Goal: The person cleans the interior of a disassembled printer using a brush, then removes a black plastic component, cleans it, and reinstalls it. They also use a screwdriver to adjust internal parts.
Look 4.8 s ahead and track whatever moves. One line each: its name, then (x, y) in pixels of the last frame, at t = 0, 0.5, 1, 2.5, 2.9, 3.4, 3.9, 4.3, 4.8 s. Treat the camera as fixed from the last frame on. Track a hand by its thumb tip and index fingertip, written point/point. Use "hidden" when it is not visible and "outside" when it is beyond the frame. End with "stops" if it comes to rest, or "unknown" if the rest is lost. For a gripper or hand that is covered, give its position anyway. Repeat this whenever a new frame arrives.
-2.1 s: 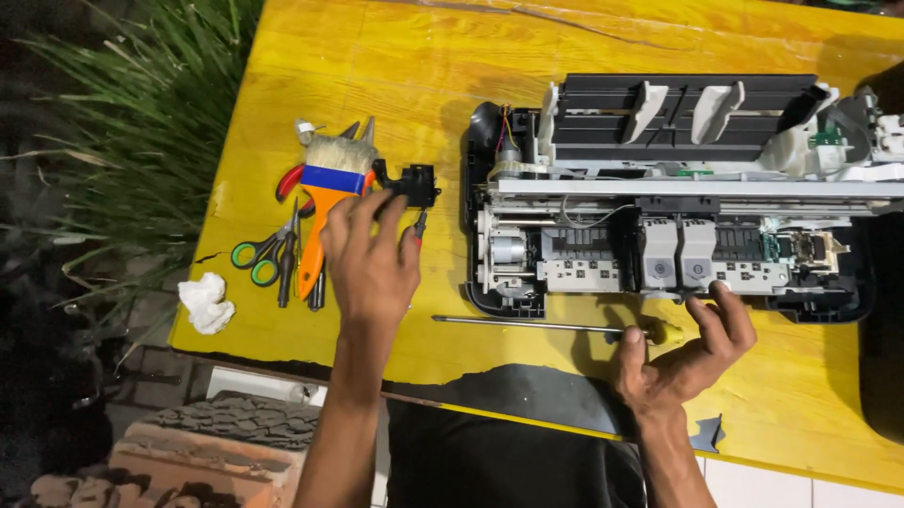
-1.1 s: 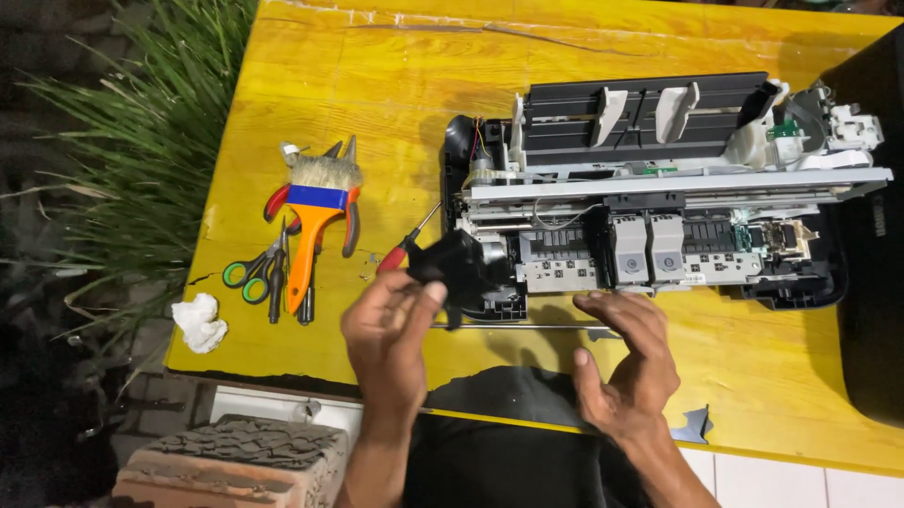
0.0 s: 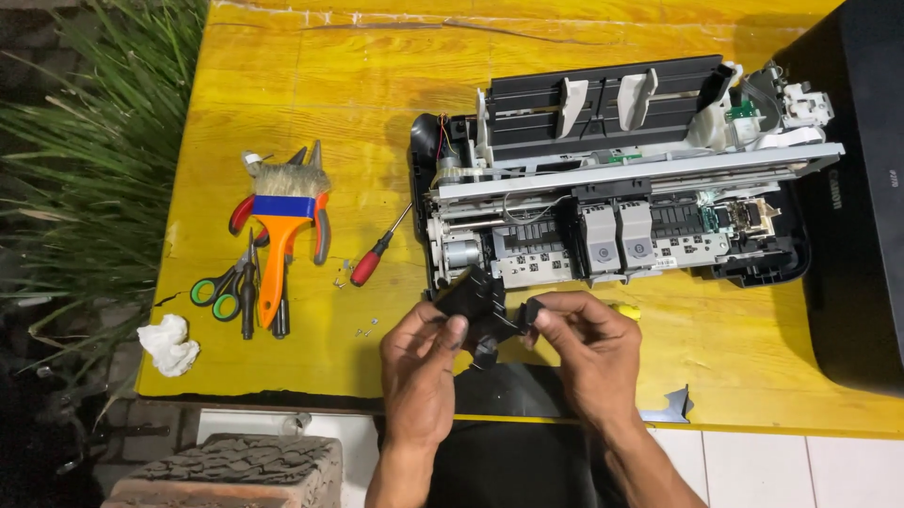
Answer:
black plastic printer component: (480, 310) (441, 307) (348, 343) (271, 318) (403, 289) (418, 287) (407, 286) (415, 295) (408, 297)
orange-handled paintbrush: (282, 226) (282, 226) (282, 226) (443, 175) (538, 332) (583, 347) (657, 334) (664, 341) (651, 335)
left hand: (461, 324)/(453, 332) (424, 320)/(403, 343) (322, 341)/(350, 301) (239, 338)/(273, 278) (422, 314)/(368, 304) (435, 310)/(388, 294) (363, 297)/(432, 255) (373, 304)/(448, 265) (366, 311)/(421, 259)
right hand: (533, 320)/(533, 305) (555, 294)/(544, 291) (414, 307)/(403, 290) (382, 212)/(414, 164) (476, 338)/(523, 340) (537, 364)/(549, 331) (591, 327)/(642, 296) (586, 327)/(612, 315) (570, 320)/(596, 299)

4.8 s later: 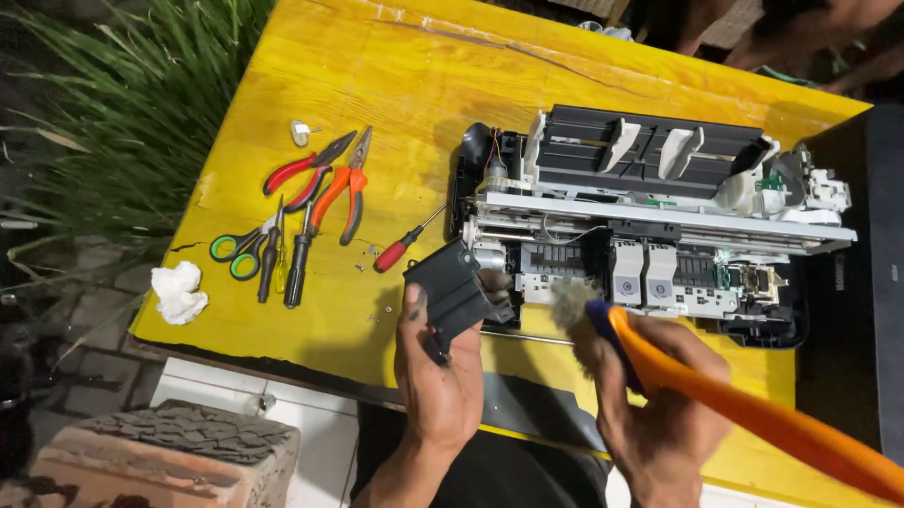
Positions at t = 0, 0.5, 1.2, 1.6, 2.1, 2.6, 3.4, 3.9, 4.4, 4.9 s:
black plastic printer component: (451, 291) (446, 291) (461, 297) (457, 305) (464, 292) (447, 296) (479, 295) (484, 294) stops
orange-handled paintbrush: (671, 373) (582, 399) (657, 413) (637, 389) (636, 389) (630, 397) (637, 416) (638, 406) (624, 412) (653, 416)
left hand: (408, 296)/(468, 258) (460, 329)/(409, 295) (465, 326)/(425, 302) (454, 331)/(423, 306) (423, 292)/(459, 266) (409, 297)/(457, 267) (444, 307)/(466, 282) (440, 305)/(469, 294) (444, 295)/(492, 267) (449, 293)/(491, 255)
right hand: (598, 344)/(625, 329) (549, 382)/(567, 341) (578, 375)/(596, 357) (563, 342)/(583, 340) (579, 344)/(594, 347) (559, 360)/(583, 329) (584, 400)/(620, 366) (585, 382)/(614, 356) (584, 400)/(604, 371) (595, 395)/(643, 365)

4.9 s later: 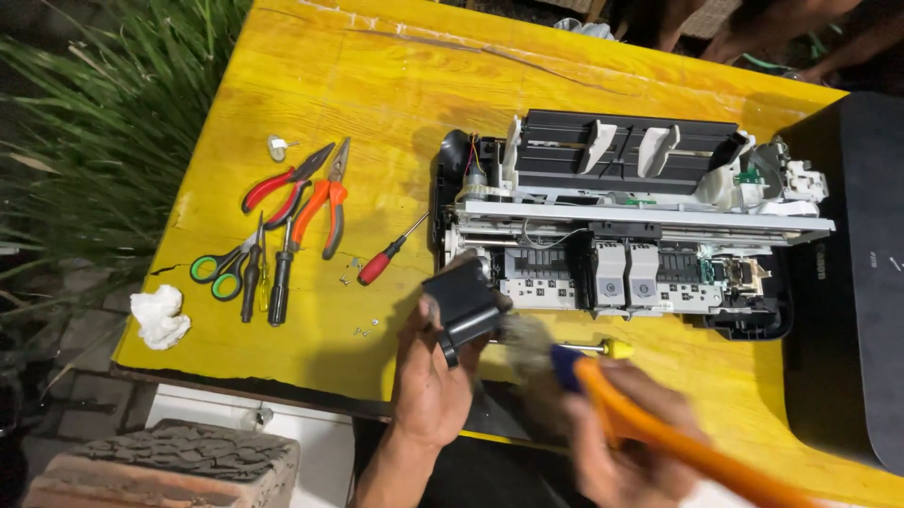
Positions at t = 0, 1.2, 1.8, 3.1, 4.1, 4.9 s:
black plastic printer component: (463, 303) (480, 319) (495, 322) (472, 311) (464, 318) (458, 322)
orange-handled paintbrush: (629, 419) (608, 392) (615, 382) (591, 417) (622, 402) (586, 413)
left hand: (423, 305)/(466, 262) (452, 310)/(484, 283) (458, 320)/(479, 292) (438, 315)/(459, 276) (423, 308)/(460, 275) (425, 306)/(459, 278)
right hand: (571, 400)/(618, 368) (553, 372)/(612, 371) (577, 370)/(621, 356) (556, 406)/(560, 413) (592, 414)/(592, 401) (597, 428)/(560, 387)

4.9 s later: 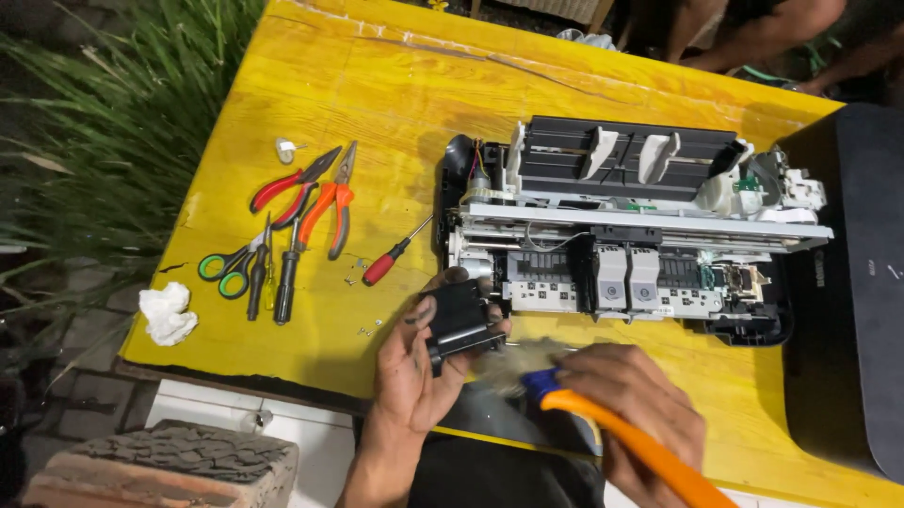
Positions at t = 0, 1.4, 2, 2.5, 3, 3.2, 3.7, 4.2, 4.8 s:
black plastic printer component: (460, 319) (440, 307) (472, 323) (460, 327) (486, 331) (475, 334) (494, 313) (511, 322) (497, 322)
orange-handled paintbrush: (586, 406) (622, 392) (675, 387) (612, 366) (628, 351) (670, 366) (607, 366) (647, 353) (620, 381)
left hand: (428, 302)/(462, 276) (395, 293)/(436, 265) (439, 296)/(451, 288) (484, 312)/(466, 301) (477, 304)/(473, 271) (467, 305)/(474, 284) (461, 315)/(504, 269) (497, 339)/(522, 287) (480, 325)/(512, 286)
right hand: (597, 420)/(560, 381) (574, 387)/(580, 350) (610, 374)/(622, 342) (578, 368)/(584, 335) (593, 353)/(601, 309) (620, 355)/(639, 320) (568, 359)/(579, 335) (591, 358)/(611, 328) (627, 387)/(595, 350)

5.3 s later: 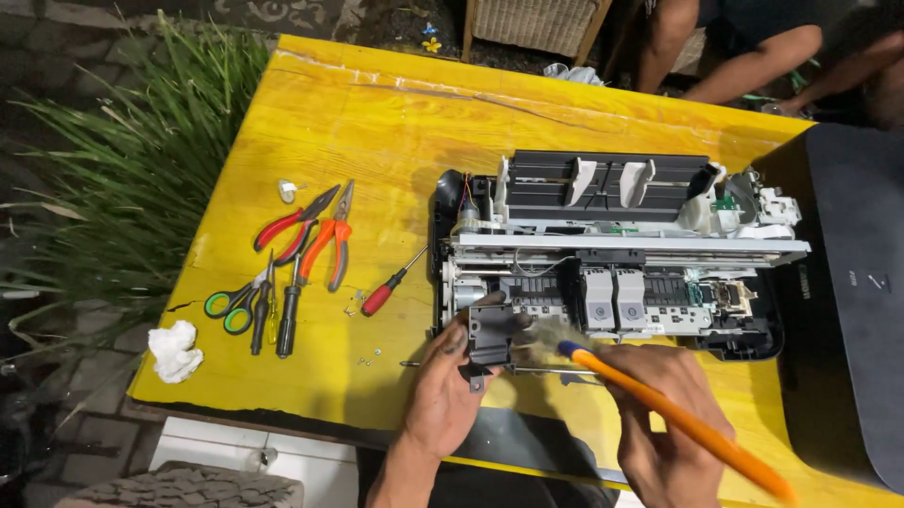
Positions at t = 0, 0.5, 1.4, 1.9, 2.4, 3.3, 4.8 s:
black plastic printer component: (489, 337) (492, 349) (501, 347) (494, 348) (492, 360) (552, 417) (507, 346)
orange-handled paintbrush: (629, 385) (637, 383) (573, 357) (596, 364) (559, 384) (647, 351) (692, 363)
left hand: (463, 330)/(493, 297) (467, 331)/(509, 311) (475, 347)/(507, 345) (468, 333)/(519, 309) (463, 340)/(515, 317) (514, 349)/(506, 309) (519, 338)/(516, 306)
right hand: (605, 374)/(605, 358) (618, 373)/(609, 360) (546, 383)/(555, 372) (560, 382)/(578, 369) (548, 402)/(550, 395) (608, 356)/(610, 327) (638, 363)/(677, 336)

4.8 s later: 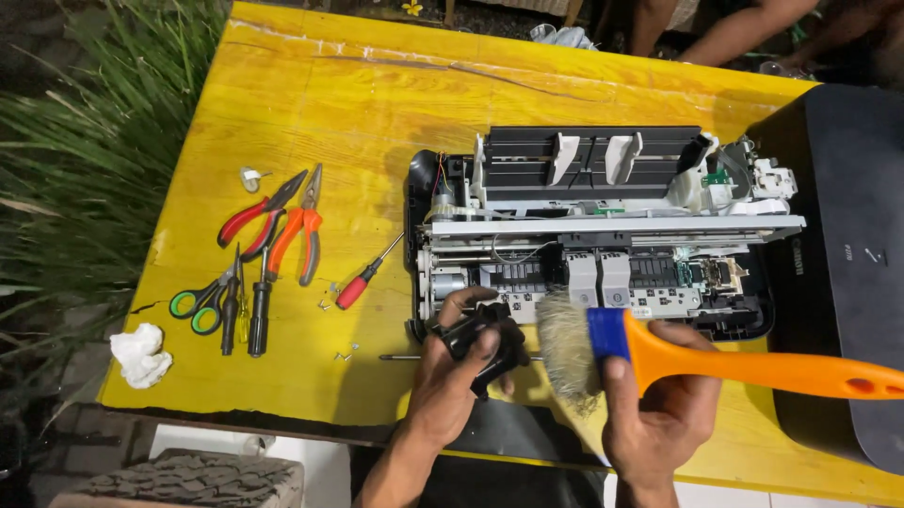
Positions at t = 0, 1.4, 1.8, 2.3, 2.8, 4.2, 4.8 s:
black plastic printer component: (483, 346) (451, 335) (448, 337) (456, 356) (489, 358) (525, 374) (525, 349)
orange-handled paintbrush: (678, 360) (606, 384) (558, 387) (602, 344) (636, 359) (664, 330) (607, 407)
left hand: (494, 339)/(494, 300) (399, 311)/(473, 295) (390, 305)/(466, 296) (405, 326)/(473, 308) (412, 336)/(497, 314) (560, 388)/(561, 331) (531, 383)/(537, 327)
right hand: (621, 361)/(662, 331) (550, 406)/(558, 358) (516, 410)/(516, 369) (554, 341)/(582, 314) (577, 344)/(600, 319) (618, 340)/(618, 304) (534, 395)/(554, 364)

